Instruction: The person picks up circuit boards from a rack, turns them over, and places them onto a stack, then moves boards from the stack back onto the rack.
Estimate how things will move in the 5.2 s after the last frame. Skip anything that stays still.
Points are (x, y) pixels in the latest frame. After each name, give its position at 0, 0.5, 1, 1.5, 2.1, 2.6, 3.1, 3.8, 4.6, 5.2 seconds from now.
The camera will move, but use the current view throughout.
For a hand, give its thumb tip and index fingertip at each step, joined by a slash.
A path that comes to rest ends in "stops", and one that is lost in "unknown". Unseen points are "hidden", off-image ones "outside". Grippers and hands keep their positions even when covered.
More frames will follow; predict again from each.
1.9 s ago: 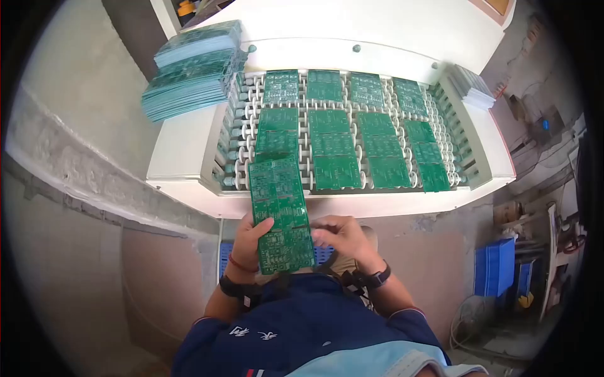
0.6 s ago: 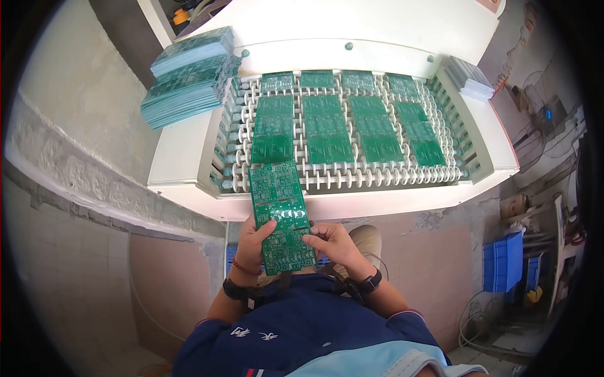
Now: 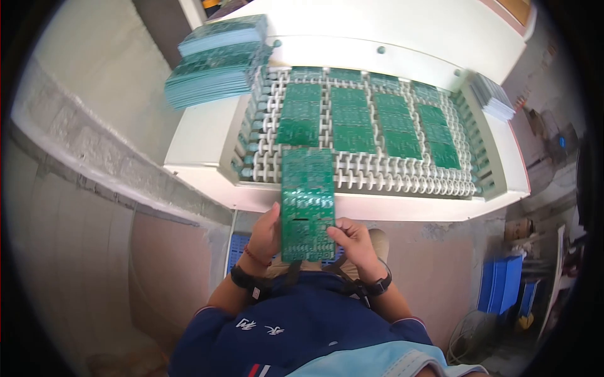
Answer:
green circuit board: (308, 205) (286, 204) (286, 194) (317, 186) (400, 174) (451, 175) (404, 121) stops
green circuit board: hidden hidden hidden (294, 185) (296, 171) (295, 105) stops
green circuit board: hidden hidden hidden hidden (353, 162) (353, 162) (352, 147) (357, 150) (349, 115) (349, 115)
green circuit board: hidden hidden hidden hidden hidden (410, 169) (405, 151) (440, 161) (433, 190) (430, 189)
left hand: (276, 205)/(296, 202) (276, 223)/(295, 221) (288, 217)/(296, 211) (283, 204)/(286, 199) (260, 193)/(272, 195) (244, 200)/(251, 202) (362, 197)/(371, 176) (347, 179)/(355, 142) (229, 92)/(229, 73) (212, 79)/(217, 73)
right hand: (328, 230)/(326, 234) (325, 227)/(323, 227) (332, 229)/(336, 227) (362, 219)/(361, 222) (424, 208)/(422, 211) (466, 204)/(466, 210) (391, 183)/(414, 166) (428, 202)/(445, 189) (430, 234)/(445, 223) (425, 238)/(441, 227)

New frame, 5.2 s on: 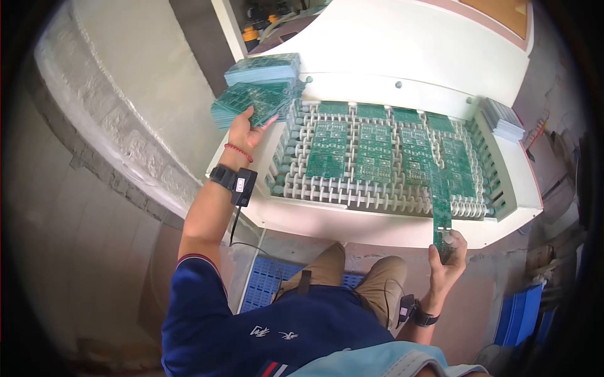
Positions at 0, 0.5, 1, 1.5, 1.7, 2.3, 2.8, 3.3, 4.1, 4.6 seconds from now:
green circuit board: (441, 209) (420, 198) (326, 184) (215, 168) (226, 169) (300, 187) (348, 191) (402, 185) (370, 162) (370, 162)
bunch of green circuit boards: (253, 102) (236, 185) (239, 171) stops
green circuit board: hidden hidden hidden hidden hidden hidden (318, 191) (316, 180) (317, 163) (313, 157)
green circuit board: hidden hidden hidden hidden hidden hidden hidden (377, 189) (371, 168) (365, 132)
left hand: (254, 105)/(258, 101) (215, 200)/(227, 196) (213, 182)/(228, 184) (218, 204)/(203, 191) (219, 205)/(207, 192) (232, 230)/(222, 218) (302, 216)/(316, 221) (296, 204)/(307, 211) (325, 213)/(323, 185) (324, 213)/(317, 180)
right hand: (432, 249)/(447, 238) (416, 240)/(429, 229) (342, 228)/(350, 212) (230, 189)/(238, 173) (256, 167)/(271, 157) (334, 211)/(331, 212) (375, 219)/(372, 222) (423, 210)/(420, 219) (362, 198)/(369, 183) (245, 200)/(258, 186)

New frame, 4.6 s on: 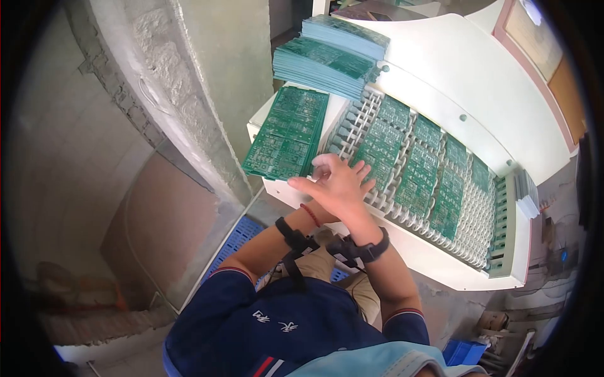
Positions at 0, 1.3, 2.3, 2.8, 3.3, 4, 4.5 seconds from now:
green circuit board: (377, 154) (397, 121) stops
green circuit board: hidden (478, 208) (482, 182) stops
green circuit board: hidden hidden (374, 190) (383, 209) (415, 207) (447, 221) (451, 203)
green circuit board: hidden hidden hidden hidden (390, 183) (381, 157) (381, 157)
left hand: (366, 214)/(372, 178) (285, 212)/(276, 193) (302, 224)/(309, 215) (350, 232)/(358, 238) (346, 202)/(350, 208) (248, 179)/(260, 176) (276, 188)/(262, 168)
right hand: (303, 178)/(319, 166) (449, 229)/(456, 226) (390, 225)/(386, 224) (384, 249)/(381, 253) (419, 242)/(414, 246) (461, 253)/(458, 257) (331, 173)/(334, 174)

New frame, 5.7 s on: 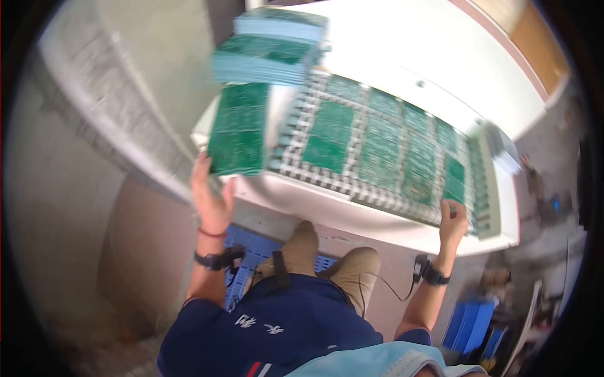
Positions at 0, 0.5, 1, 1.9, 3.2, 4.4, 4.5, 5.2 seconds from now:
bunch of green circuit boards: (239, 129) (239, 129) (239, 129) (239, 129) (239, 129) (247, 142) (257, 148) (335, 187)
green circuit board: (454, 181) (451, 141) stops
green circuit board: hidden (235, 132) (329, 189) (363, 211) (448, 220) (456, 189) stops
green circuit board: hidden hidden hidden (329, 190) (390, 120) stops
left hand: (228, 178)/(208, 158) (243, 187)/(211, 164) (262, 218)/(272, 205) (306, 223)/(315, 225) (248, 185)/(266, 194) (234, 184)/(245, 178) (244, 197)/(251, 189) (313, 224)/(317, 224)
right hand: (444, 204)/(447, 203) (268, 145)/(274, 150) (358, 224)/(356, 225) (373, 244)/(371, 247) (456, 245)/(452, 246) (294, 175)/(293, 176) (297, 186)/(294, 187) (352, 241)/(349, 239)

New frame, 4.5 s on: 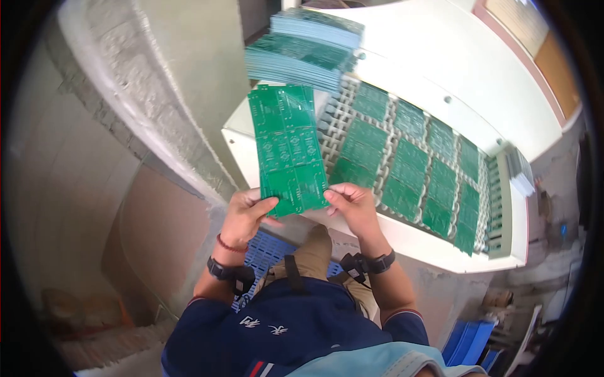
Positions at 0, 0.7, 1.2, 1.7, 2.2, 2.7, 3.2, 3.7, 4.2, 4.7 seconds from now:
bunch of green circuit boards: (289, 150) (368, 196) (363, 199) (362, 201) (362, 202) (393, 221) (404, 211) (441, 221) (447, 165) (447, 165)
green circuit board: hidden hidden hidden hidden hidden (347, 204) (347, 190) (349, 182) (372, 126) (372, 126)
left hand: (274, 199)/(282, 191) (339, 230)/(343, 230) (333, 232)/(338, 231) (332, 233)/(335, 235) (331, 233)/(335, 236) (328, 233)/(334, 237) (327, 214)/(332, 217) (321, 198)/(333, 207) (304, 173)/(299, 155) (350, 75)/(334, 61)
right hand: (328, 192)/(325, 192) (374, 250)/(371, 248) (368, 253)/(367, 252) (365, 254)/(364, 253) (365, 254)/(363, 254) (395, 266)/(393, 264) (404, 250)/(401, 250) (441, 257)/(437, 258) (456, 265)/(449, 265) (457, 282)/(450, 285)

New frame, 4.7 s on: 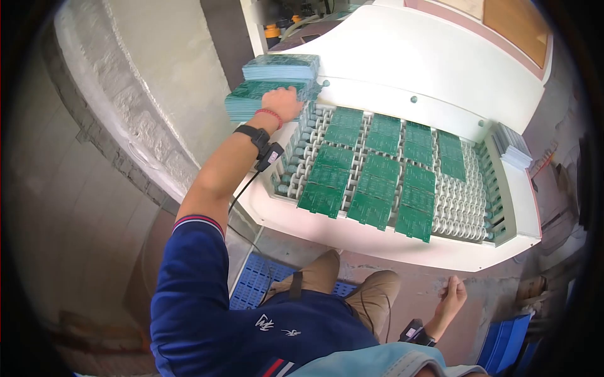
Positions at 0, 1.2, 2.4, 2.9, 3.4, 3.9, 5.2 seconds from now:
bunch of green circuit boards: (264, 92) (257, 110) (240, 161) stops
green circuit board: hidden hidden (240, 155) (307, 202) (390, 199) (451, 165) (434, 150)
bunch of green circuit boards: hidden hidden hidden hidden (329, 209) (312, 216) (282, 230)
left hand: (303, 103)/(289, 95) (247, 122)/(254, 121) (234, 200)/(216, 184) (281, 218)/(306, 214) (316, 223)/(326, 210) (296, 233)/(308, 217) (255, 227)/(274, 223)
right hand: (456, 276)/(449, 281) (457, 284)/(450, 289) (256, 166)/(264, 175) (335, 234)/(331, 236) (420, 223)/(418, 229) (460, 191)/(467, 188) (346, 202)/(344, 209)

